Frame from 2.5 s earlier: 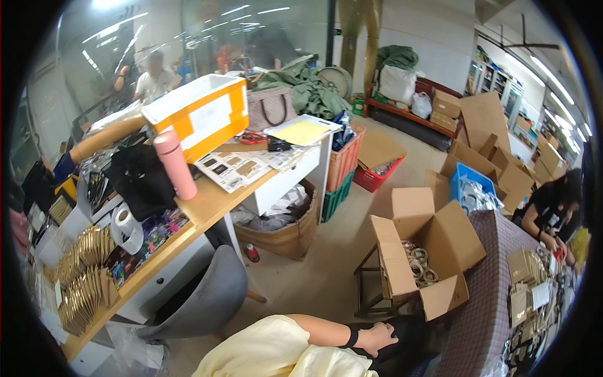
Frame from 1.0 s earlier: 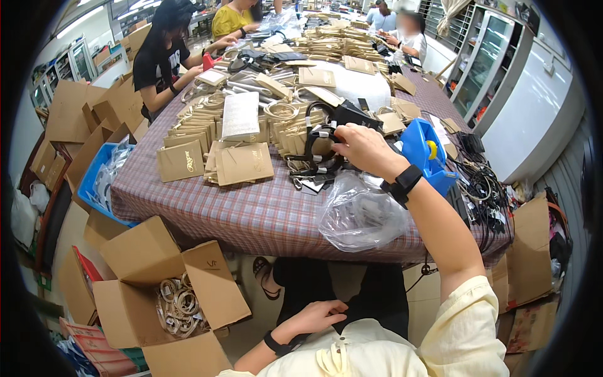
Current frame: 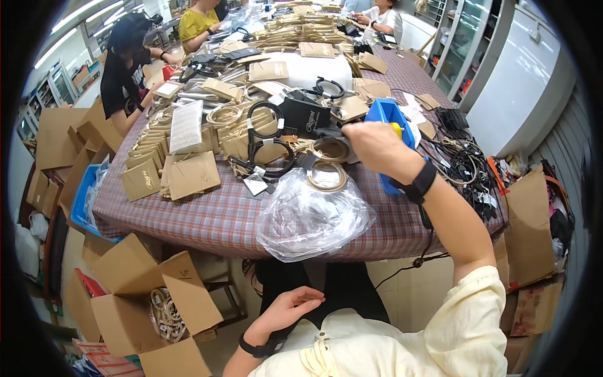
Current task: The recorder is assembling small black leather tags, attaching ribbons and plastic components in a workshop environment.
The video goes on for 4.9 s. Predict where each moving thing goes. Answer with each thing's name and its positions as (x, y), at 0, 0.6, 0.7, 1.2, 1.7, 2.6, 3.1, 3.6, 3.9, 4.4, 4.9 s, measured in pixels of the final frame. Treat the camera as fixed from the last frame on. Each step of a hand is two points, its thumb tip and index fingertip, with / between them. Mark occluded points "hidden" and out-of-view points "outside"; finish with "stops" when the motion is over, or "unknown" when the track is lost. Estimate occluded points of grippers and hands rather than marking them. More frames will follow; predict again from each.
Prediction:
black leather zip pouch: (334, 133) (314, 291) (316, 309) (323, 339) (320, 332) (302, 328) (309, 325) (324, 321) (322, 332) stops
small translucent plastic sleeve: hidden hidden hidden hidden hidden hidden (337, 224) (316, 296) (322, 305) (325, 313) (323, 316)
left hand: (317, 301)/(320, 294) (295, 297)/(303, 282) (302, 303)/(306, 288) (318, 326)/(322, 318) (320, 321)/(322, 316) (301, 306)/(305, 293) (303, 307)/(309, 301) (317, 307)/(317, 299) (319, 313)/(321, 307) (322, 315)/(325, 313) (320, 315)/(324, 313)
right hand: (357, 142)/(352, 136) (335, 315)/(324, 312) (334, 306)/(326, 297) (330, 324)/(313, 315) (330, 315)/(332, 309) (330, 203)/(328, 197) (354, 233)/(348, 230) (328, 307)/(325, 302) (330, 308)/(325, 298) (335, 314)/(328, 311) (335, 318)/(325, 315)

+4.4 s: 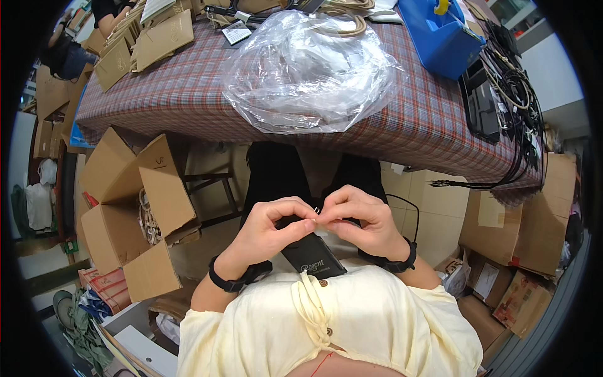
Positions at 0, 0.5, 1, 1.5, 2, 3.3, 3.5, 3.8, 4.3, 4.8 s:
black leather zip pouch: (310, 254) (309, 254) (315, 243) (314, 240) (316, 235) (316, 252) (320, 250) (322, 248) stops
small translucent plastic sleeve: (317, 221) (314, 225) (316, 216) (317, 211) (314, 207) (331, 204) (323, 206) stops
left hand: (312, 224)/(316, 221) (308, 224)/(316, 221) (306, 215)/(311, 213) (306, 214)/(310, 209) (307, 210)/(307, 207) (316, 222)/(317, 216) (316, 218)/(317, 213) (314, 219)/(314, 208) (320, 217)/(320, 207) (319, 215)/(318, 210)
right hand: (329, 226)/(321, 220) (329, 231)/(316, 224) (325, 221)/(326, 203) (325, 212)/(327, 207) (322, 211)/(321, 207) (339, 204)/(338, 201) (332, 209)/(330, 206) (328, 217)/(325, 212) (337, 213)/(333, 206) (335, 218)/(330, 200)

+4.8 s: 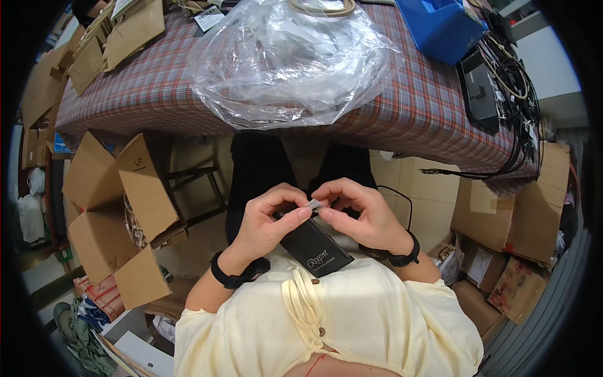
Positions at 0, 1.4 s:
right hand: (324, 215)/(318, 196) (322, 216)/(321, 208)

